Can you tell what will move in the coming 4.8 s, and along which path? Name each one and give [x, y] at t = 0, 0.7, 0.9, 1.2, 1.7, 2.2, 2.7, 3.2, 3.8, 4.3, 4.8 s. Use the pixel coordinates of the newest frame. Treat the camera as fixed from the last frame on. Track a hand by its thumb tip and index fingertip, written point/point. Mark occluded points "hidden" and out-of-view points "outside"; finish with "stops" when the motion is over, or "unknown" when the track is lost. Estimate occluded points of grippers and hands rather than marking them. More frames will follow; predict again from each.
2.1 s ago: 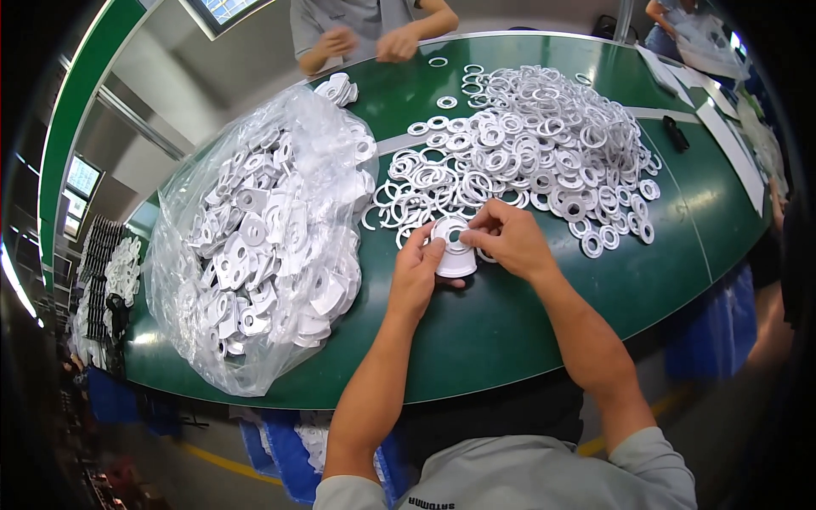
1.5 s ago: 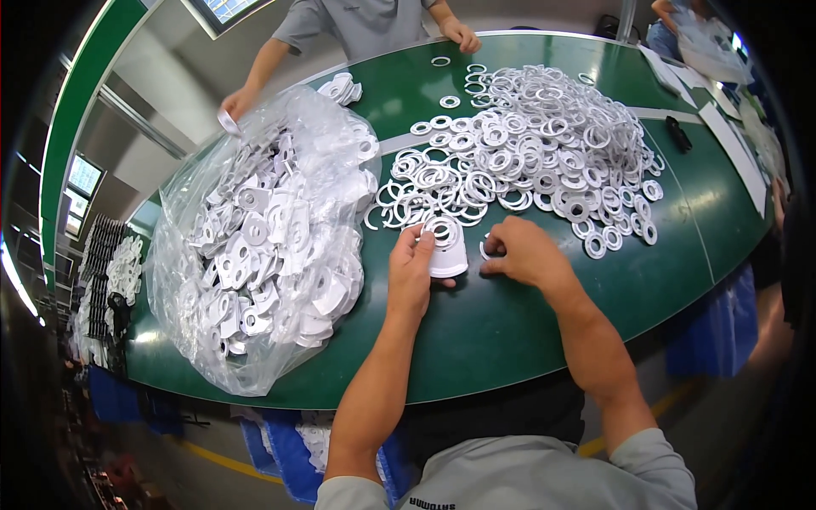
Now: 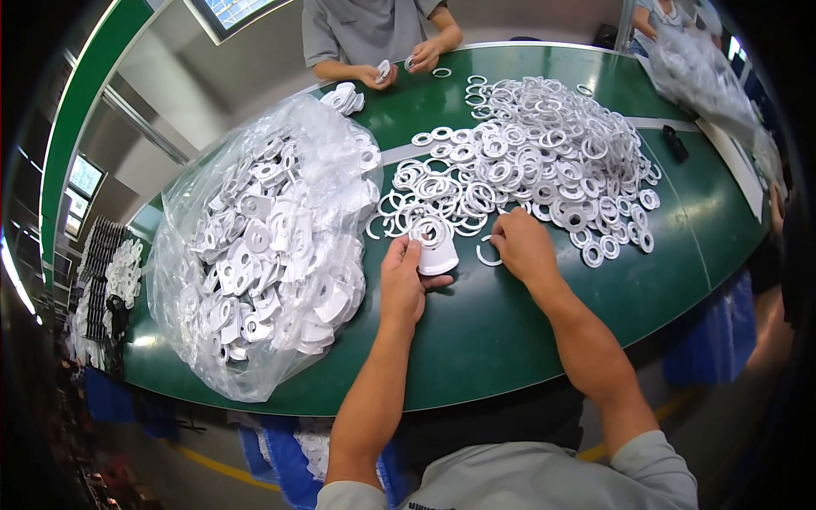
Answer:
white plastic plate with hole: [435, 250] [459, 264] [460, 265] [462, 267] [463, 266] [471, 251] [454, 268] [456, 273] [437, 252] [435, 269] [443, 269]
white plastic ring: [430, 232] [459, 245] [460, 248] [462, 249] [463, 248] [472, 245] [458, 257] [460, 263] [446, 243] [442, 256] hidden
white C-shaped clip: [490, 251] [462, 243] [463, 245] [464, 247] [465, 246] hidden hidden hidden hidden hidden hidden
left hand: [414, 239]/[425, 235] [438, 245]/[451, 239] [439, 245]/[453, 240] [444, 248]/[456, 243] [451, 250]/[458, 242] [465, 261]/[462, 238] [442, 248]/[450, 233] [446, 252]/[451, 241] [441, 251]/[434, 233] [434, 249]/[440, 244] [446, 256]/[447, 252]
right hand: [495, 239]/[502, 233] [477, 233]/[478, 238] [476, 236]/[480, 242] [477, 241]/[482, 246] [475, 247]/[478, 239] [468, 263]/[483, 246] [478, 247]/[472, 250] [475, 261]/[473, 258] [469, 238]/[467, 232] [457, 257]/[449, 241] [462, 252]/[463, 245]

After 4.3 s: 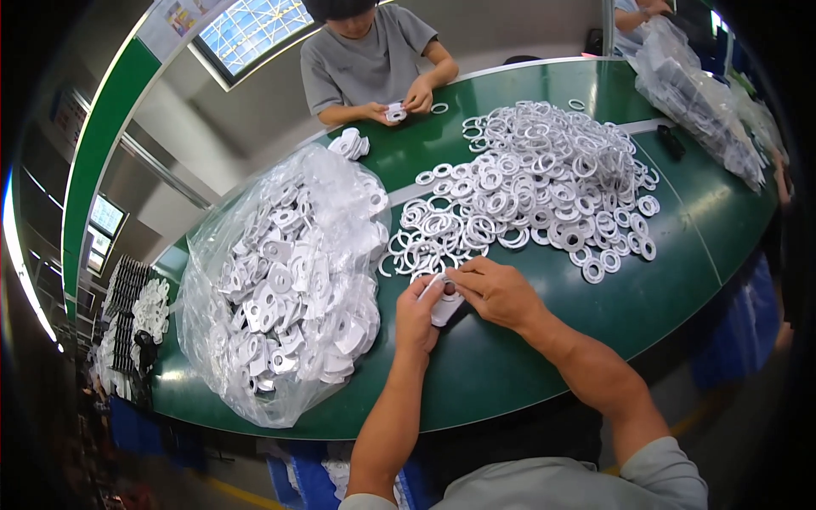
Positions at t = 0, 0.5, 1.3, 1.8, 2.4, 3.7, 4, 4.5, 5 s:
white plastic plate with hole: hidden hidden hidden [264, 294] [433, 203] [440, 264] stops
left hand: [442, 282]/[448, 277] [453, 287]/[454, 284] [267, 337]/[260, 322] [272, 300]/[271, 291] [430, 210]/[430, 209] [442, 264]/[432, 245] [437, 264]/[427, 247] unknown
right hand: [463, 288]/[454, 274] [466, 283]/[468, 276] [496, 242]/[493, 249] [530, 211]/[525, 219] [458, 191]/[463, 200] [501, 197]/[501, 193] [498, 212]/[497, 205] [508, 208]/[506, 201] [502, 216]/[500, 205]

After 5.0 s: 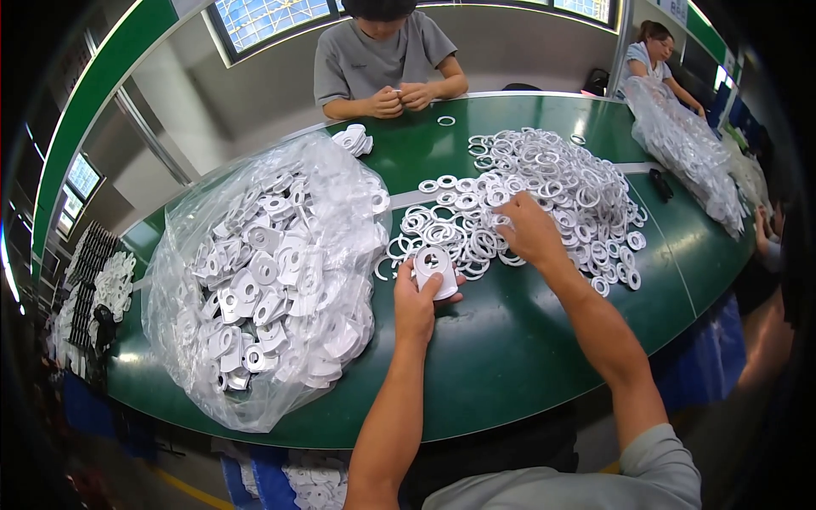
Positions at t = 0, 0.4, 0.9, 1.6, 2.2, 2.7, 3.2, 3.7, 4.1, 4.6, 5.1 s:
white plastic plate with hole: [435, 272] [435, 273] [436, 272] [456, 284] [435, 281] [437, 280] [436, 280] [448, 282] [460, 297] [462, 291] [464, 291]
white plastic ring: hidden hidden [504, 229] [454, 269] [431, 267] [435, 266] [434, 267] [445, 268] [462, 283] [463, 275] [465, 275]
white C-shaped clip: hidden hidden hidden hidden hidden hidden hidden hidden [479, 296] [474, 272] [470, 273]
left hand: [439, 274]/[430, 255] [439, 275]/[430, 256] [439, 274]/[430, 255] [456, 281]/[453, 262] [429, 268]/[432, 261] [432, 269]/[434, 261] [432, 270]/[435, 263] [439, 270]/[443, 263] [460, 287]/[463, 281] [446, 274]/[461, 274] [447, 273]/[464, 275]
right hand: [502, 234]/[501, 223] [501, 238]/[504, 235] [508, 225]/[506, 218] [470, 282]/[466, 274] [486, 255]/[490, 248] [502, 241]/[506, 243] [505, 243]/[501, 242] [476, 274]/[474, 282] [488, 281]/[488, 287] [491, 267]/[488, 270] [485, 274]/[487, 283]

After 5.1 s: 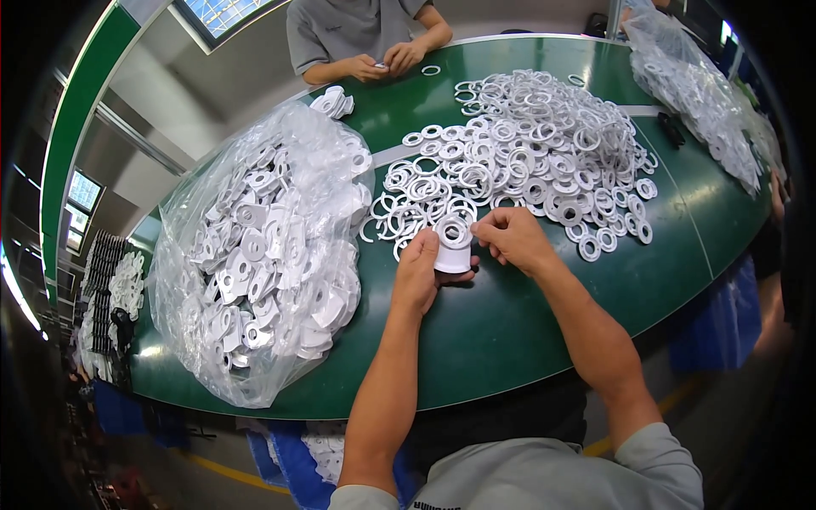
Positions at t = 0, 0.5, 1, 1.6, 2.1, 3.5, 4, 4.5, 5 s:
white plastic plate with hole: [453, 247] [457, 254] [460, 253] [454, 247] [438, 251] [444, 252] [441, 256] [363, 355] hidden
left hand: [432, 230]/[453, 230] [447, 237]/[461, 234] [449, 242]/[461, 233] [437, 231]/[440, 214] [417, 225]/[439, 230] [444, 250]/[440, 232] [445, 247]/[445, 246] [360, 341]/[356, 335] [233, 316]/[230, 309]
right hand: [474, 228]/[478, 238] [477, 233]/[486, 242] [463, 251]/[472, 240] [464, 242]/[465, 242] [461, 235]/[459, 247] [462, 234]/[464, 229] [453, 245]/[460, 247] [470, 226]/[475, 238] [480, 219]/[485, 234]

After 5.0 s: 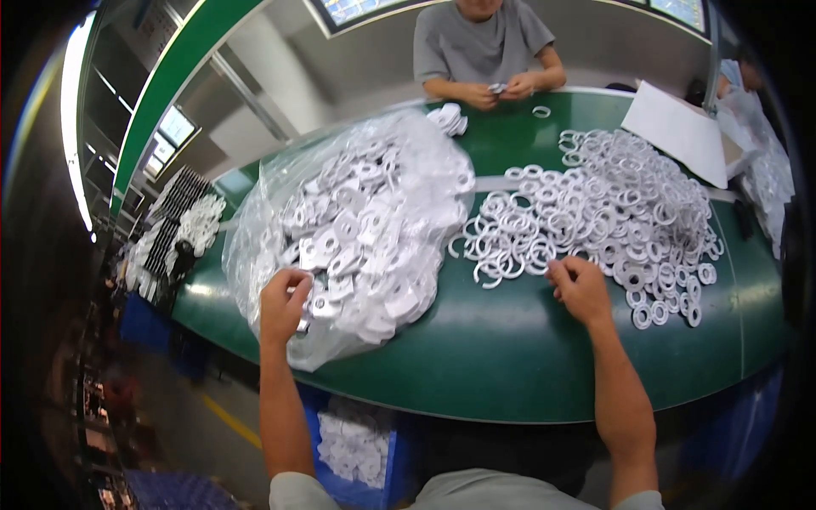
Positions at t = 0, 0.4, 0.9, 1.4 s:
white plastic plate with hole: hidden [340, 229] [325, 226] [510, 307]
left hand: [305, 286]/[305, 279] [336, 242]/[338, 228] [300, 237]/[307, 225] [491, 288]/[498, 283]
right hand: [552, 264]/[552, 279] [549, 270]/[552, 280] [547, 266]/[550, 278] [528, 283]/[520, 296]

